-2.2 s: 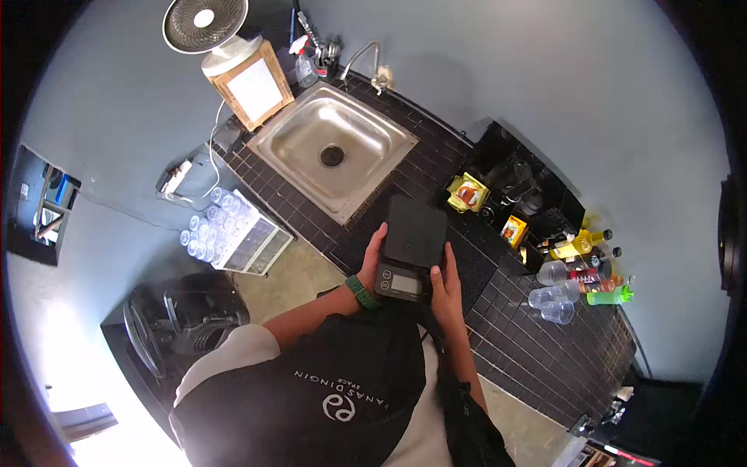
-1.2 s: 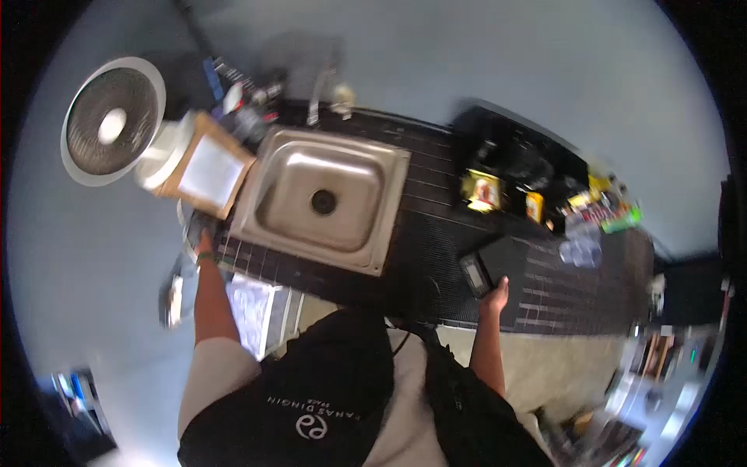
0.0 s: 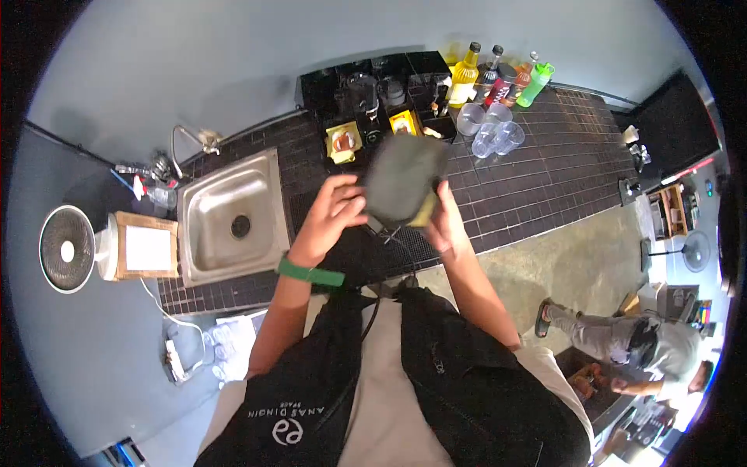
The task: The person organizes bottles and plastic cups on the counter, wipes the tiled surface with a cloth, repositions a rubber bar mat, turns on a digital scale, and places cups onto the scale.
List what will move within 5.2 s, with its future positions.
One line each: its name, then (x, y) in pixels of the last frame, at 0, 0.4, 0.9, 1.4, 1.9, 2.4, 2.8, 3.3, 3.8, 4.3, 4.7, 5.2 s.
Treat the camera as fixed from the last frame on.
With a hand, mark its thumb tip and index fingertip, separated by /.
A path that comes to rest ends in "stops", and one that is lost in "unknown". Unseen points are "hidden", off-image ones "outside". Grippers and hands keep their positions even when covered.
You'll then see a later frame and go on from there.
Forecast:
black digital scale: hidden (394, 201) (388, 201) (393, 200) (389, 199) (391, 200) (394, 198) (408, 200) (388, 197) (341, 227) (351, 275) (372, 241)
dark gray cloth: (404, 179) (482, 189) (388, 205) (435, 212) (476, 219) (467, 193) (560, 178) (550, 182) (548, 181) (554, 190) stops
black rubber bar mat: (368, 233) (368, 233) (368, 233) (368, 233) (368, 233) (368, 233) (368, 233) (368, 233) (368, 233) (368, 233) (369, 228) (405, 228)
left hand: (359, 203)/(356, 179) (398, 240)/(371, 202) (393, 236)/(360, 203) (393, 233)/(359, 200) (394, 228)/(363, 199) (395, 229)/(367, 200) (414, 222)/(380, 213) (430, 217)/(391, 220) (412, 217)/(372, 213) (369, 238)/(327, 258) (381, 287)/(342, 308) (403, 254)/(355, 276)
right hand: (440, 180)/(415, 168) (464, 195)/(463, 197) (407, 211)/(394, 192) (452, 221)/(435, 207) (467, 246)/(479, 230) (461, 214)/(455, 192) (552, 199)/(557, 179) (546, 197)/(552, 177) (546, 196)/(552, 178) (449, 188)/(446, 191) (425, 206)/(435, 210) (469, 211)/(473, 215)

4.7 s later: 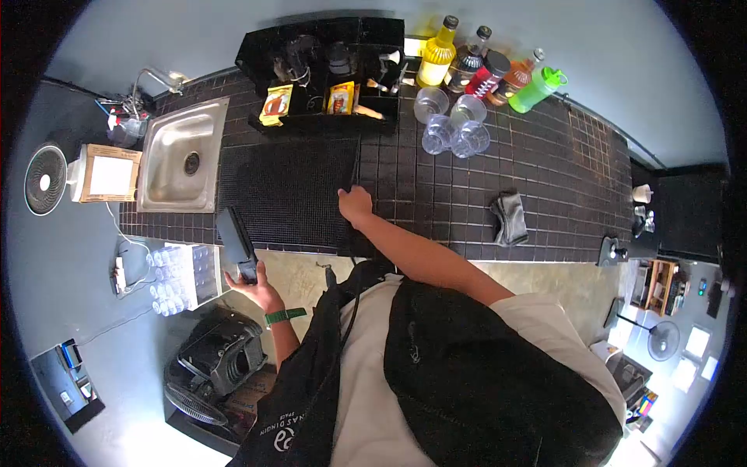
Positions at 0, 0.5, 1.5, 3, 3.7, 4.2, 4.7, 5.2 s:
black digital scale: (236, 243) (251, 218) (358, 213) (267, 187) stops
black rubber bar mat: (289, 195) (324, 204) (411, 209) (407, 208) (432, 206) stops
pair of clear plastic cups: (434, 120) (434, 120) (434, 120) (434, 120) (434, 120) (432, 117) (480, 119) (546, 134)
pair of clear plastic cups: (469, 126) (469, 126) (469, 126) (469, 126) (469, 126) (468, 125) (509, 127) (568, 145)
left hand: (261, 262)/(225, 270) (279, 239)/(233, 246) (384, 240)/(336, 237) (338, 193)/(326, 189) (388, 169)/(381, 158) (439, 113)/(438, 111) (493, 120)/(489, 121) (560, 135)/(556, 137)
right hand: (337, 191)/(351, 197) (388, 210)/(396, 214) (481, 216)/(486, 220) (482, 216)/(489, 217) (504, 204)/(513, 198) (476, 128)/(473, 120) (515, 131)/(514, 129) (572, 148)/(570, 145)

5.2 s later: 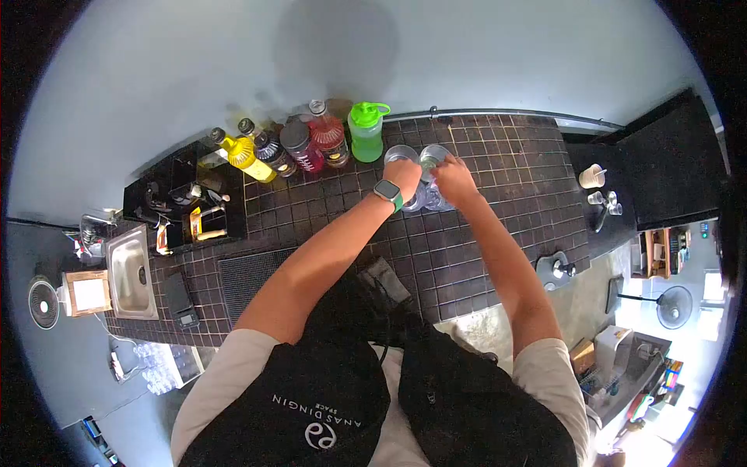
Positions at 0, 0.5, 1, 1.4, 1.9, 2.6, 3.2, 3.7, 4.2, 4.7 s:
dark gray cloth: (383, 284) (383, 284) (383, 284) (383, 284) (383, 284) (383, 284) (383, 284) (415, 281) (415, 282) (417, 294)
black rubber bar mat: (292, 294) (292, 294) (292, 294) (292, 294) (291, 296) (306, 280) (330, 270) stops
pair of clear plastic cups: (405, 175) (400, 147) (398, 141) (402, 148) stops
pair of clear plastic cups: (437, 177) (432, 151) stops
left hand: (411, 175)/(409, 178) (409, 143)/(407, 145) (414, 139)/(410, 136) (242, 278)/(223, 271) (229, 296)/(224, 297) (236, 290)/(231, 284) (254, 267)/(249, 264) (256, 277)/(246, 270) (298, 294)/(288, 273) (293, 298)/(284, 275)
right hand: (438, 181)/(435, 178) (432, 154)/(432, 151) (432, 148)/(427, 135) (358, 253)/(365, 244) (346, 272)/(359, 268) (371, 247)/(378, 251) (395, 238)/(404, 240) (388, 295)/(414, 264) (392, 290)/(410, 267) (394, 294)/(418, 279)

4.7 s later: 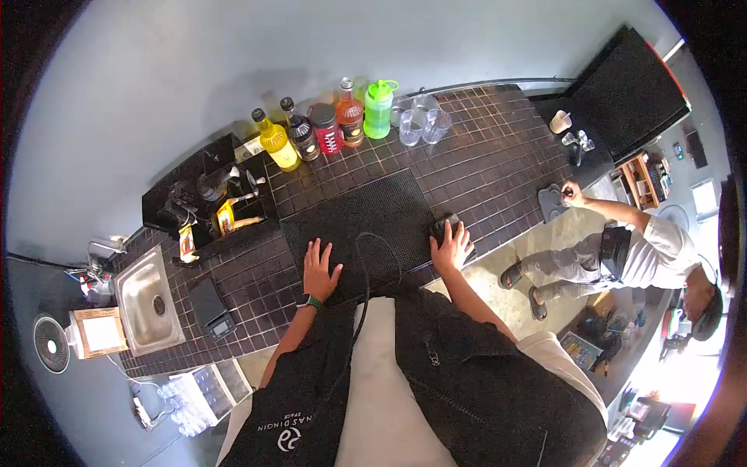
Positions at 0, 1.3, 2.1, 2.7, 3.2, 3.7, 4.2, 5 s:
dark gray cloth: (451, 236) (459, 228) (536, 147) (528, 203) (542, 168) (546, 139) (480, 91) (535, 121)
left hand: (341, 264)/(328, 244) (330, 270)/(326, 249) (349, 258)/(330, 247) (368, 253)/(347, 250) (393, 268)/(371, 262) (450, 228)/(434, 222) (481, 114)/(475, 100) (453, 104)/(441, 98)
right hand: (431, 239)/(449, 220) (446, 239)/(456, 221) (524, 152)/(530, 142) (511, 217)/(513, 199) (525, 174)/(530, 162) (541, 147)/(539, 137) (476, 100)/(471, 92) (536, 134)/(531, 127)

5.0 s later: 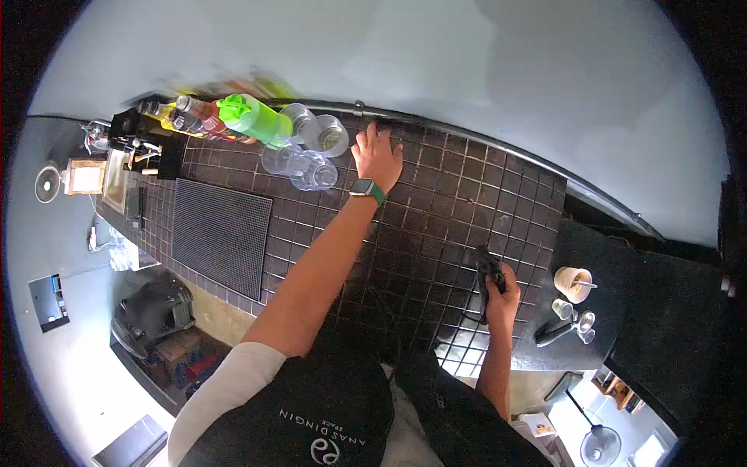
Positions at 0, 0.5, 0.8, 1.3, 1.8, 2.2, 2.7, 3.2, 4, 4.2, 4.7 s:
dark gray cloth: (490, 271) (496, 255) (495, 251) (386, 146) (380, 132) (425, 141) (520, 180) (506, 175) (474, 184) (440, 153) (374, 153)
small black piece: hidden hidden (402, 139) (333, 269) (302, 288) (300, 286) (308, 300) (297, 314) (282, 308) (280, 307) (270, 307)
left hand: (398, 146)/(385, 129) (399, 137)/(390, 125) (403, 141)/(394, 132) (337, 273)/(332, 266) (300, 290)/(295, 284) (298, 288)/(293, 282) (305, 302)/(301, 297) (295, 316)/(290, 312) (280, 310)/(276, 306) (278, 309)/(274, 306) (269, 310)/(265, 306)
right hand: (486, 281)/(494, 265) (493, 264)/(500, 249) (492, 261)/(498, 245) (387, 154)/(372, 138) (362, 137)/(356, 124) (409, 144)/(411, 134) (525, 188)/(528, 166) (503, 178)/(504, 159) (479, 190)/(466, 164) (442, 164)/(429, 142) (377, 161)/(360, 145)

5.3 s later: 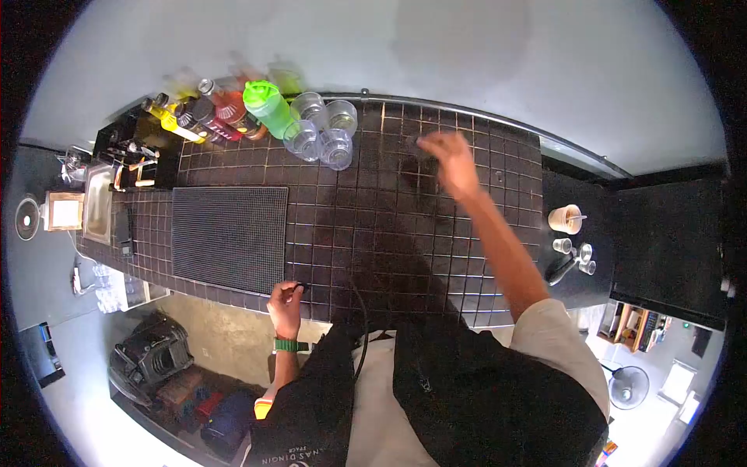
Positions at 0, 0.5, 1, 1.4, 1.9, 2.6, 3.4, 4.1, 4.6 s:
dark gray cloth: (433, 152) (440, 126) (454, 217) (528, 165) (500, 168) (434, 251) (427, 283) (421, 265) (417, 289)
small black piece: (301, 286) (308, 308) (330, 294) (335, 299) (329, 306) (312, 325) (269, 326) (278, 291) (230, 271)
left hand: (300, 288)/(295, 285) (306, 309)/(301, 307) (330, 296)/(324, 293) (332, 301)/(328, 298) (328, 308)/(322, 306) (309, 325)/(305, 322) (265, 327)/(262, 323) (276, 294)/(273, 290) (230, 272)/(227, 267)
right hand: (445, 159)/(421, 141) (432, 126)/(425, 112) (442, 231)/(430, 220) (535, 174)/(525, 151) (496, 179)/(491, 157) (408, 261)/(413, 241) (429, 293)/(422, 273) (414, 270)/(419, 250) (415, 301)/(413, 281)

